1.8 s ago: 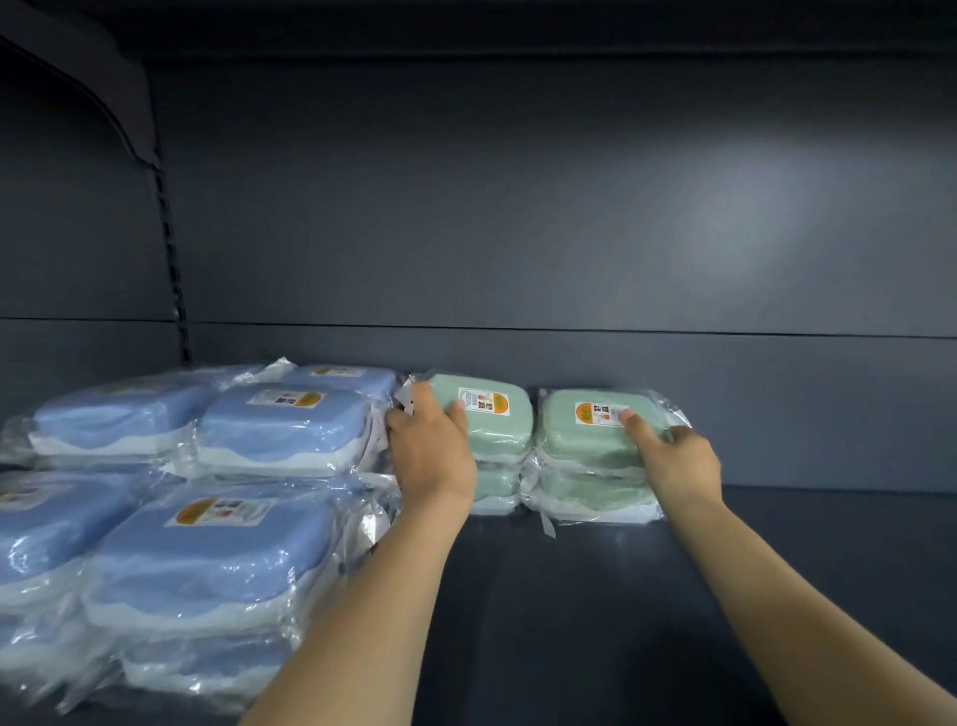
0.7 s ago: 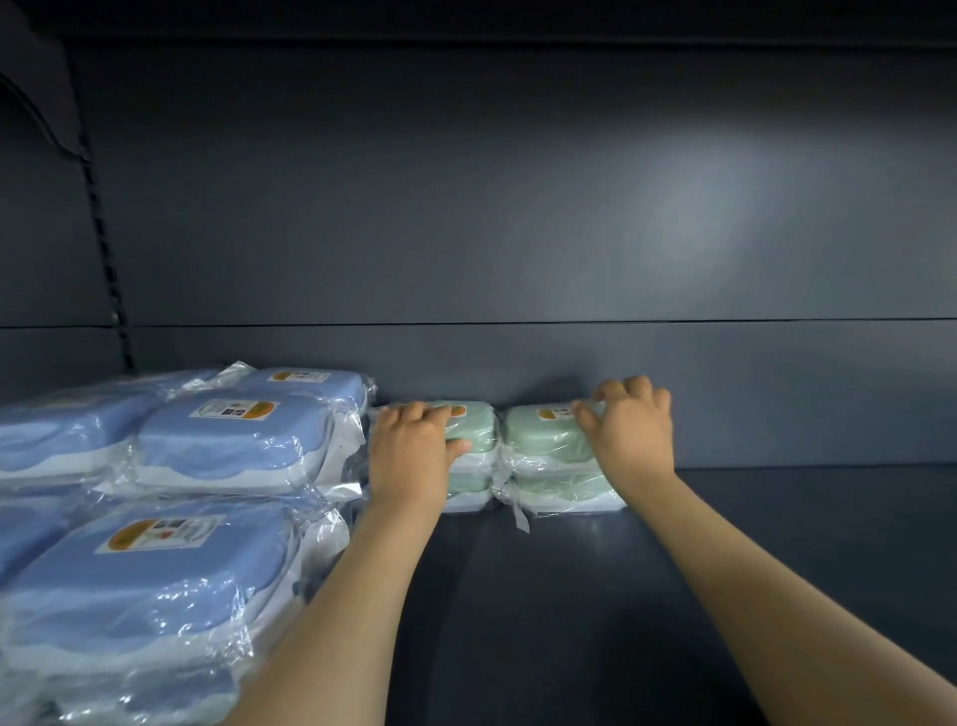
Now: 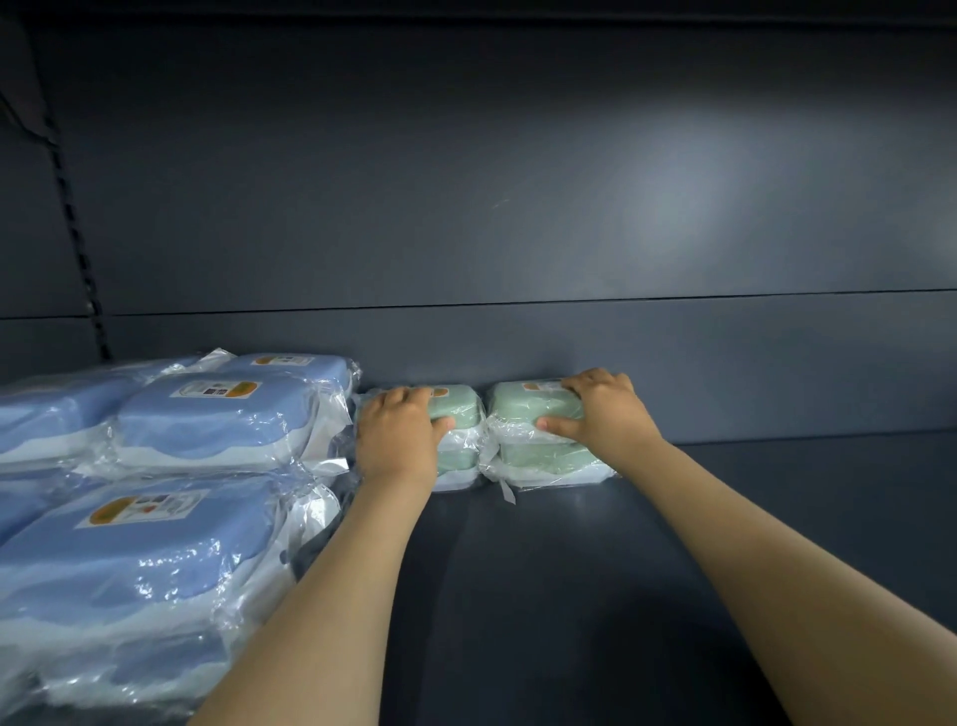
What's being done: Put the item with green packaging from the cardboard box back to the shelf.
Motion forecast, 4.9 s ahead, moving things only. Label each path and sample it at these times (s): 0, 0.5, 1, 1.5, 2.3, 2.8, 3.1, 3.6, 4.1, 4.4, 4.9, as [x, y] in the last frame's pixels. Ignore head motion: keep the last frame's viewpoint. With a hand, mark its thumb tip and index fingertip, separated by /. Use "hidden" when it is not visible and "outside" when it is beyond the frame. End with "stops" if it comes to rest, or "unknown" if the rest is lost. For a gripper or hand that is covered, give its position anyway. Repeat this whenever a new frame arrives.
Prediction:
left hand: [448, 411]/[431, 384] [452, 390]/[443, 374] [663, 670]/[596, 592] unknown
right hand: [535, 417]/[560, 379] [597, 421]/[616, 393] outside/[869, 606] unknown

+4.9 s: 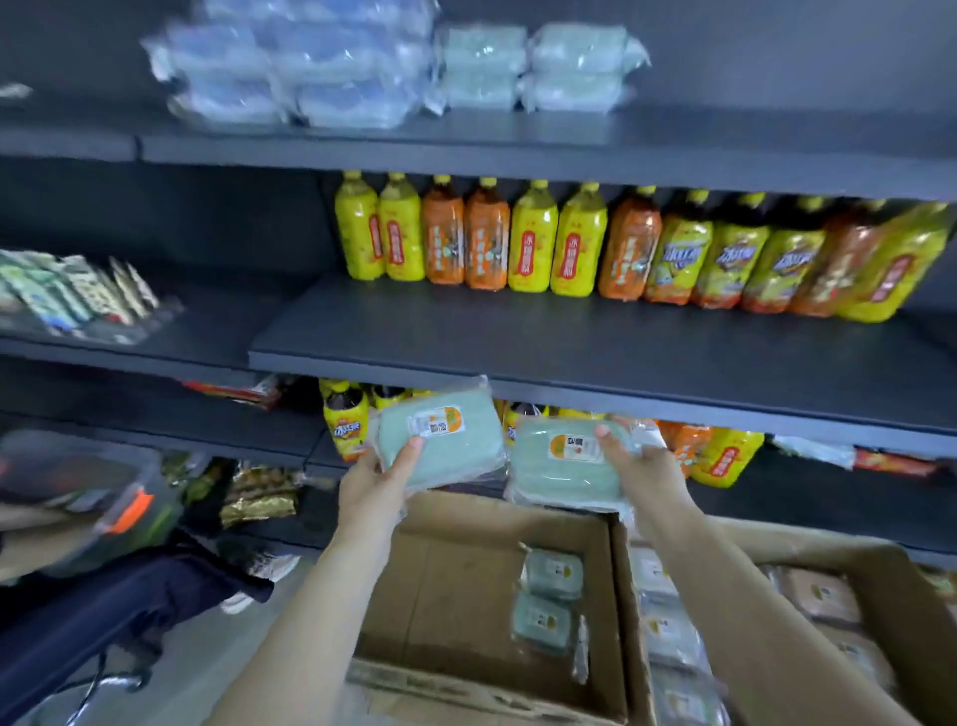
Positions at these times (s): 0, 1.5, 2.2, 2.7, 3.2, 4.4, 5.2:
green wrapped soap box: [438, 436] [486, 77] [483, 83] [478, 86] [475, 83] [456, 71] [456, 71]
green wrapped soap box: [576, 463] [605, 81] [589, 96] [572, 88] stops
left hand: [415, 435]/[417, 444] [475, 43]/[450, 82] [508, 79]/[500, 64] [498, 79]/[486, 60] [492, 77]/[479, 62] [389, 173]/[380, 178] [469, 535]/[462, 534]
right hand: [601, 424]/[619, 448] [638, 35]/[650, 78] [614, 42]/[643, 66] [569, 83]/[594, 68] [559, 80]/[587, 64] [521, 236]/[557, 213] [546, 591]/[558, 589]

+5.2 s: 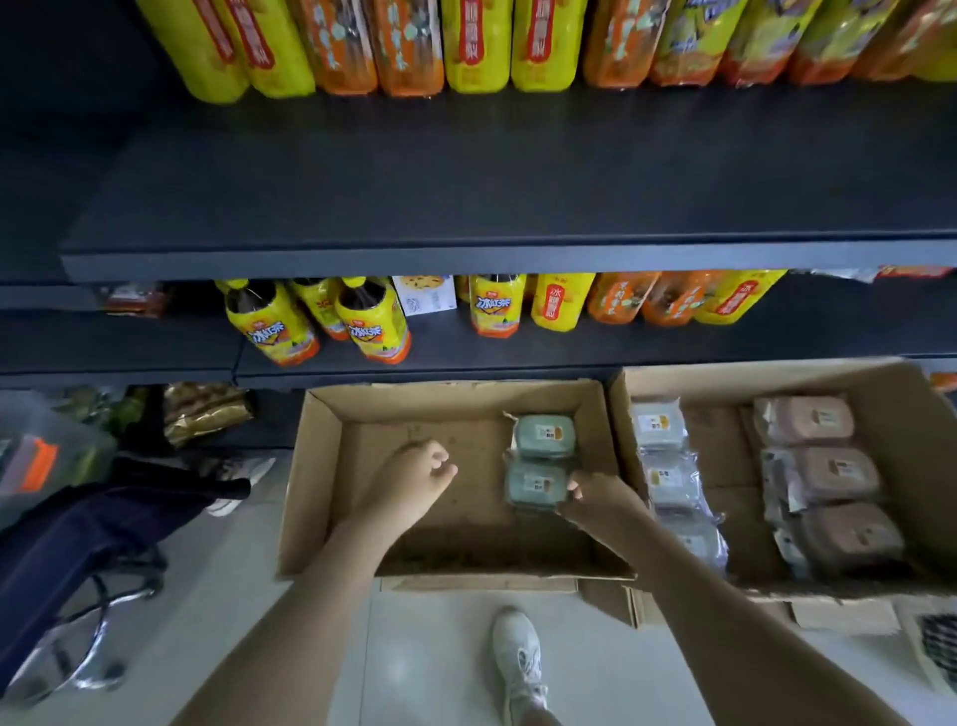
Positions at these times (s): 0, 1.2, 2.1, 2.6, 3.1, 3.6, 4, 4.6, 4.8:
green wrapped soap box: [544, 436] [542, 430] [467, 436] [400, 421] [148, 151] hidden outside outside outside
green wrapped soap box: [537, 484] [538, 497] [542, 496] [565, 418] [702, 124] outside outside outside outside
left hand: [453, 461]/[445, 457] [515, 438]/[506, 445] [455, 447]/[443, 451] [377, 417]/[377, 426] [78, 118]/[124, 222] unknown
right hand: [551, 502]/[562, 492] [535, 488]/[553, 505] [546, 481]/[567, 496] [576, 399]/[603, 435] outside/[866, 59] unknown

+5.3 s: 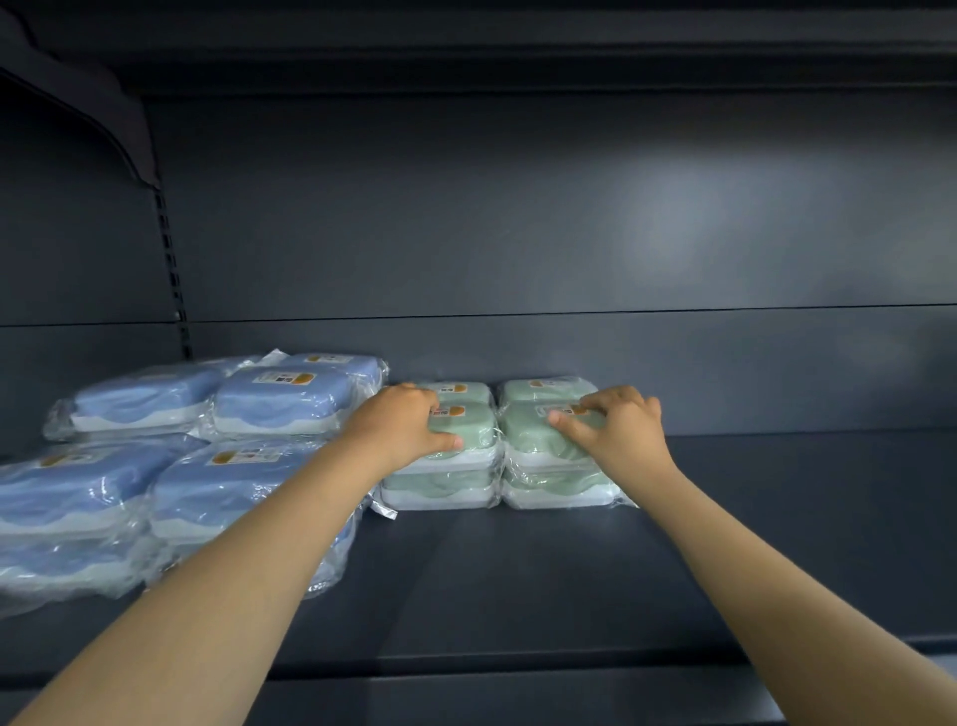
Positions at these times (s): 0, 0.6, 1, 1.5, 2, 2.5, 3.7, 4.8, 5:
left hand: [464, 435]/[438, 405] [450, 437]/[433, 400] [449, 436]/[430, 403] [456, 421]/[452, 397] [587, 476]/[558, 436] unknown
right hand: [549, 414]/[576, 403] [533, 428]/[563, 400] [532, 426]/[562, 396] [551, 433]/[581, 392] [799, 551]/[782, 485] unknown

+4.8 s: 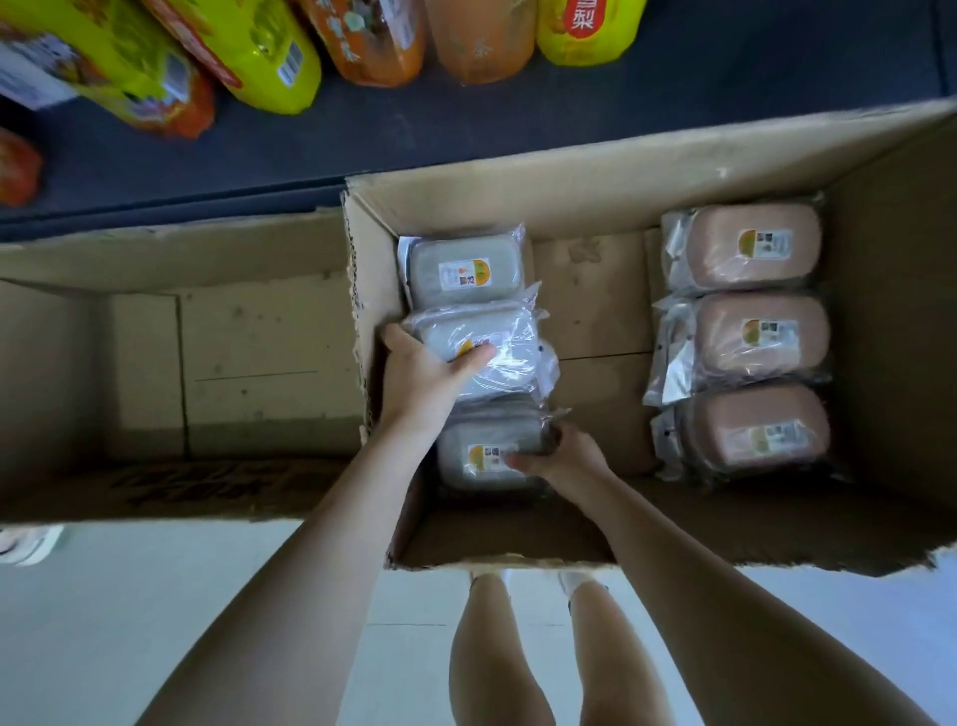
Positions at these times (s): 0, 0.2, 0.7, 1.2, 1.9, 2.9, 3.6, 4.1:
off-white wrapped soap box: [476, 350] [476, 359] [449, 363] hidden hidden hidden hidden hidden
off-white wrapped soap box: [493, 449] [515, 452] [640, 412] hidden hidden hidden hidden hidden
left hand: [489, 343]/[415, 332] [477, 342]/[412, 334] [422, 327]/[402, 365] unknown
right hand: [503, 460]/[533, 438] [530, 449]/[556, 445] [659, 365]/[698, 349] unknown

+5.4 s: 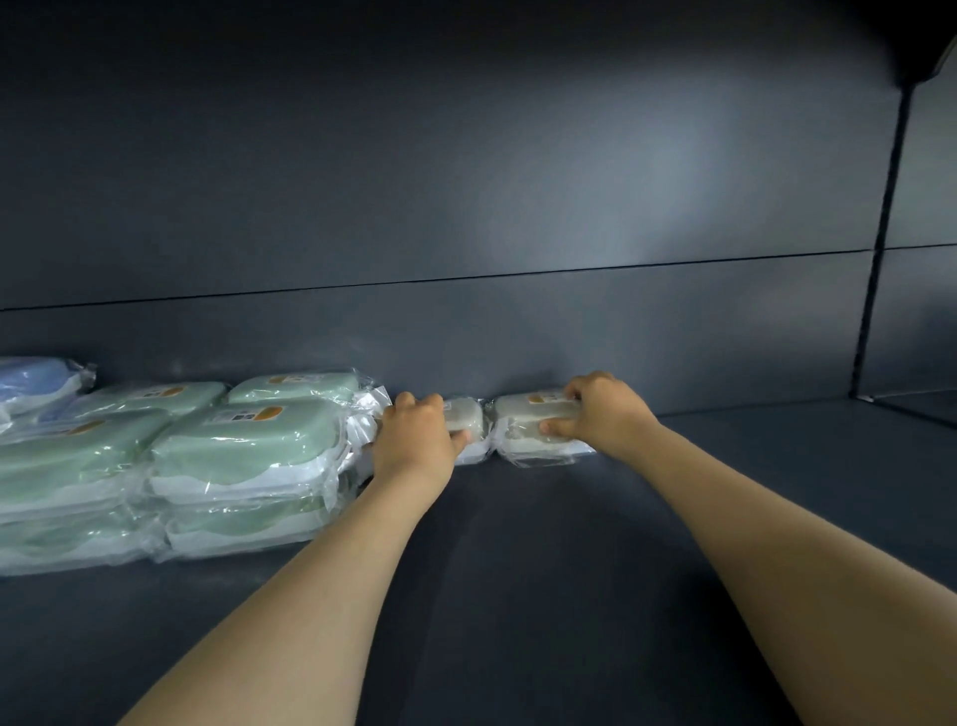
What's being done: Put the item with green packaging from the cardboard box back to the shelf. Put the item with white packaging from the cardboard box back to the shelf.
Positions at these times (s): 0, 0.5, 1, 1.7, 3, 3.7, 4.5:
off-white wrapped soap box: [544, 425] [571, 442] [660, 662] hidden hidden hidden hidden
left hand: [466, 427]/[436, 402] [474, 422]/[464, 416] unknown
right hand: [537, 426]/[564, 394] [590, 436]/[604, 399] outside unknown

